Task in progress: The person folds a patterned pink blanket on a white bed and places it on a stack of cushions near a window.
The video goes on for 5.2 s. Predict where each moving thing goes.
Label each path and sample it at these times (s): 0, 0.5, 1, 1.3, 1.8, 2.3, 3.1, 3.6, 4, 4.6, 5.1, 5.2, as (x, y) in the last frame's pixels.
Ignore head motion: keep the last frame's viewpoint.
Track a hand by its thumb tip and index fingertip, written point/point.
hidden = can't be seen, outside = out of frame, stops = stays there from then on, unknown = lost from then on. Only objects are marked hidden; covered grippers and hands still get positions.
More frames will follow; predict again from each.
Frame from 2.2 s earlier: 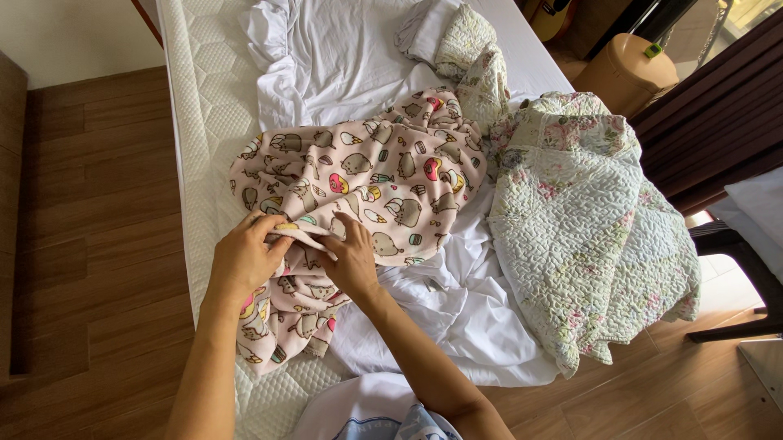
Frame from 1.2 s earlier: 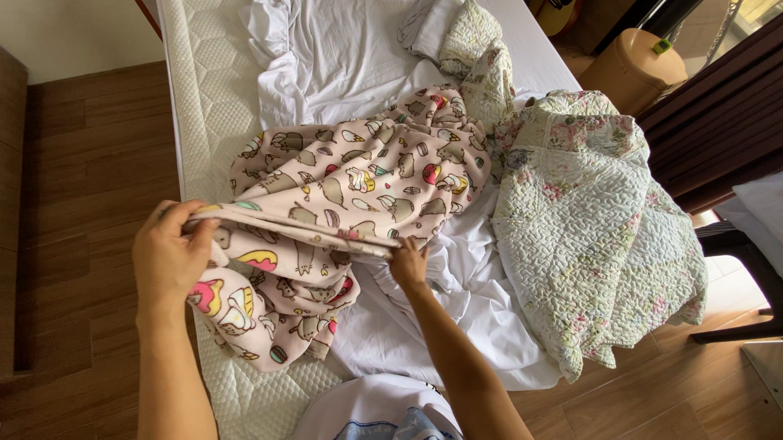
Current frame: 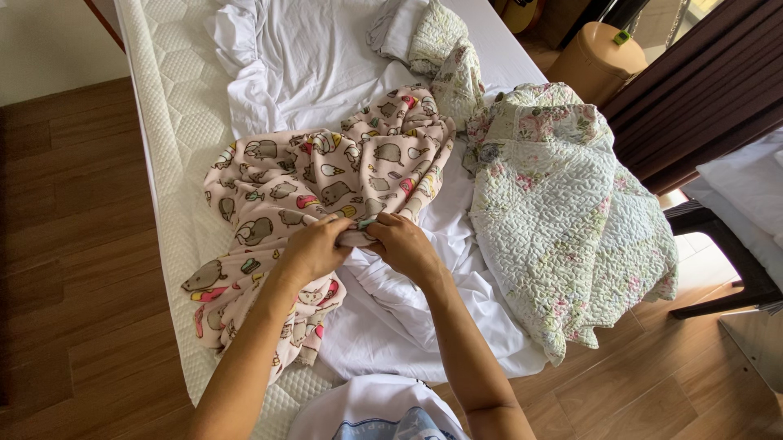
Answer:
pink cat-patterned blanket: (312, 202) (315, 194) (308, 201) (310, 202) (296, 208) (310, 219) (327, 205) (325, 206) (320, 211) (316, 213) (330, 207) (328, 207)
left hand: (349, 245)/(352, 219) (324, 215)/(323, 197) (243, 193)/(236, 179) (236, 203)/(231, 188) (209, 212)/(200, 199) (181, 228)/(172, 213) (359, 240)/(367, 220) (280, 212)/(281, 196) (270, 217)/(274, 199) (273, 218)/(275, 202) (292, 186)/(288, 181) (291, 187)/(287, 184)
right hand: (368, 246)/(369, 236) (337, 241)/(344, 221) (373, 253)/(376, 240) (370, 230)/(381, 214) (445, 159)/(435, 147) (426, 201)/(417, 195) (383, 252)/(385, 240) (460, 230)/(482, 210) (423, 266)/(419, 258) (403, 245)/(407, 240) (395, 286)/(390, 287) (384, 301)/(376, 297)

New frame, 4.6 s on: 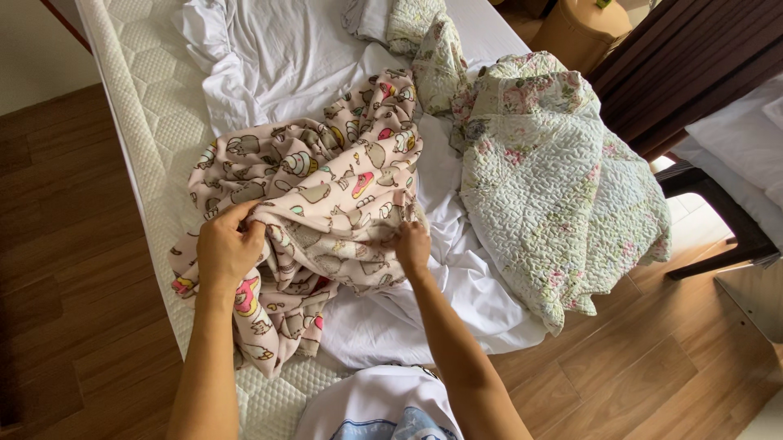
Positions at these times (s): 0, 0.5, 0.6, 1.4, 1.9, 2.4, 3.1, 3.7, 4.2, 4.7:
pink cat-patterned blanket: (303, 208) (317, 200) (316, 201) (303, 199) (298, 193) (303, 203) (304, 202) (313, 192) (303, 209) (293, 218)
left hand: (258, 215)/(259, 199) (274, 181)/(270, 177) (273, 183)/(270, 180) (258, 190)/(260, 179) (355, 261)/(346, 205) (366, 241)/(369, 233) (340, 206)/(345, 198) (362, 226)/(347, 208) (229, 225)/(221, 209) (201, 259)/(195, 246)
right hand: (396, 232)/(400, 227) (391, 274)/(386, 274) (382, 289)/(374, 286) (380, 267)/(393, 254) (396, 247)/(387, 235) (417, 211)/(421, 192) (381, 229)/(372, 216) (355, 225)/(352, 202) (349, 208)/(349, 195) (320, 203)/(314, 192)

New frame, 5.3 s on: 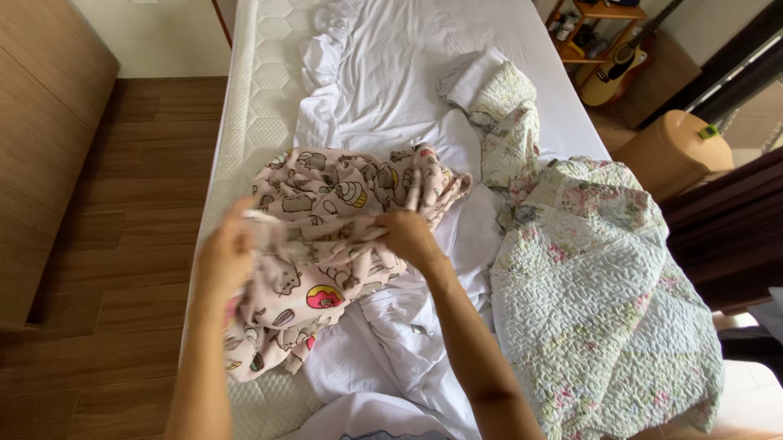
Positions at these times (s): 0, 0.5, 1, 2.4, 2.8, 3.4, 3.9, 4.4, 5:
pink cat-patterned blanket: (324, 242) (330, 228) (329, 241) (358, 240) (357, 240) (354, 241) (354, 241) (353, 232) (347, 239)
left hand: (250, 241)/(254, 207) (363, 279)/(358, 259) (300, 254)/(301, 249) (382, 279)/(367, 213) (268, 306)/(252, 286) (267, 278)/(270, 259) (262, 278)/(268, 270) (256, 280)/(260, 271) (279, 278)/(260, 255)
right hand: (380, 232)/(377, 222) (362, 266)/(356, 255) (380, 253)/(380, 244) (418, 274)/(418, 251) (412, 293)/(420, 278) (412, 308)/(421, 289) (378, 300)/(368, 280) (370, 265)/(380, 246) (347, 289)/(349, 257)

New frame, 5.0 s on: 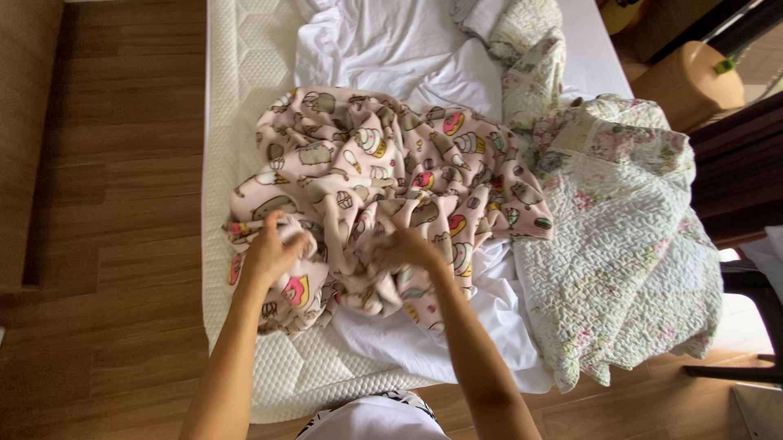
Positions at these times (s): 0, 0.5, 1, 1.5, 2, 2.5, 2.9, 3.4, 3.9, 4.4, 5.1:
pink cat-patterned blanket: (373, 196) (382, 195) (382, 100) (382, 123) (393, 159) (404, 181) (406, 184) (403, 179) (397, 170) (382, 173) (400, 190)
left hand: (305, 240)/(280, 216) (341, 237)/(343, 230) outside (274, 140)/(275, 126) (413, 228)/(404, 211) (427, 261)/(421, 245) (417, 256)/(432, 244) (433, 243)/(432, 219) (435, 243)/(441, 225) (432, 234)/(435, 222) (445, 220)/(455, 206)
right hand: (377, 249)/(376, 215) (391, 185)/(392, 173) outside (471, 104)/(471, 97) (434, 201)/(447, 196) (436, 254)/(441, 242) (426, 272)/(443, 234) (448, 249)/(458, 227) (449, 248)/(468, 224) (433, 245)/(447, 218) (571, 299)/(575, 279)

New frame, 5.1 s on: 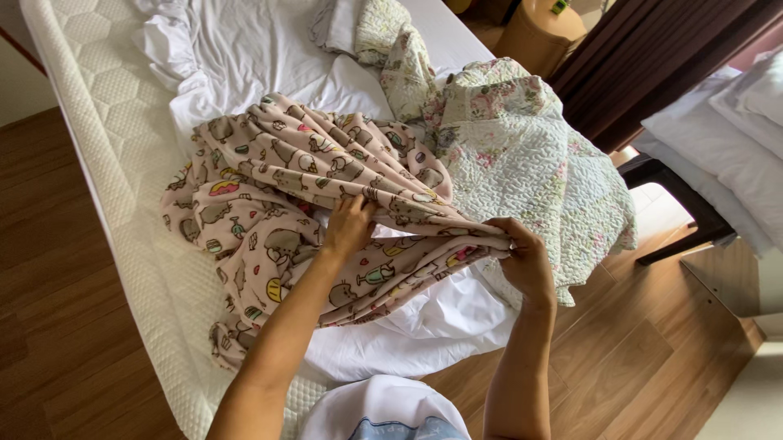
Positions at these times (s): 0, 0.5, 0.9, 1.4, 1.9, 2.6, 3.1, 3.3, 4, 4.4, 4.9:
pink cat-patterned blanket: (318, 214) (331, 211) (342, 208) (350, 222) (342, 226) (347, 220) (350, 219) (347, 219) (342, 224) (356, 226) (385, 164)
left hand: (372, 224)/(376, 209) (369, 222)/(377, 218) (337, 200)/(329, 197) (304, 202)/(302, 193) (324, 285)/(335, 272) (374, 244)/(377, 234) (362, 272)/(360, 259) (353, 262)/(353, 257) (382, 286)/(374, 274) (340, 279)/(337, 270) (197, 102)/(200, 88)
right hand: (490, 245)/(484, 227) (503, 231)/(504, 220) (514, 252)/(518, 236) (568, 222)/(570, 209) (548, 192)/(559, 179) (560, 212)/(570, 196) (561, 209)/(569, 192) (560, 209)/(568, 193) (552, 211)/(558, 189) (567, 207)/(576, 190) (633, 72)/(660, 57)

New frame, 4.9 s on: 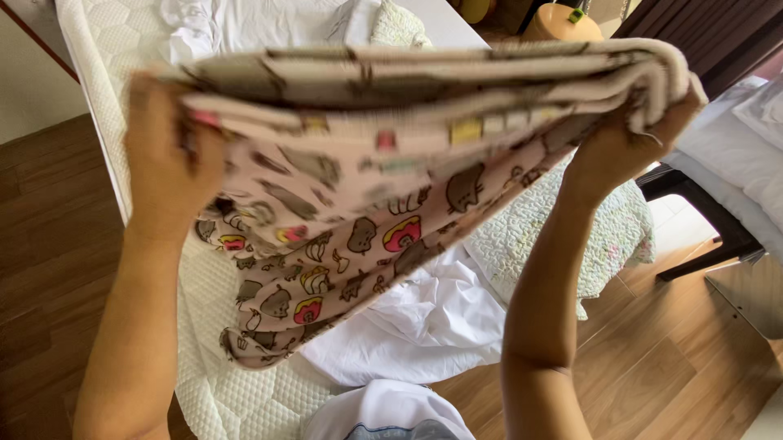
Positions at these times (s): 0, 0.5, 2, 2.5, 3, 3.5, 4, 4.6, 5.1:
pink cat-patterned blanket: (373, 177) (343, 239) (333, 244) (328, 242) stops
left hand: (196, 117)/(200, 104) (279, 218)/(283, 204) (298, 262)/(291, 244) (347, 270)/(341, 253) (333, 287)/(324, 265) (283, 240)/(287, 240) (362, 277)/(339, 264) (294, 259)/(291, 246) (299, 277)/(294, 261)
right hand: (625, 91)/(650, 76) (526, 188)/(530, 175) (484, 191)/(485, 168) (472, 195)/(477, 172) (457, 197)/(460, 175) (462, 212)/(453, 183) (439, 207)/(441, 181) (446, 210)/(445, 185) (456, 203)/(459, 179)

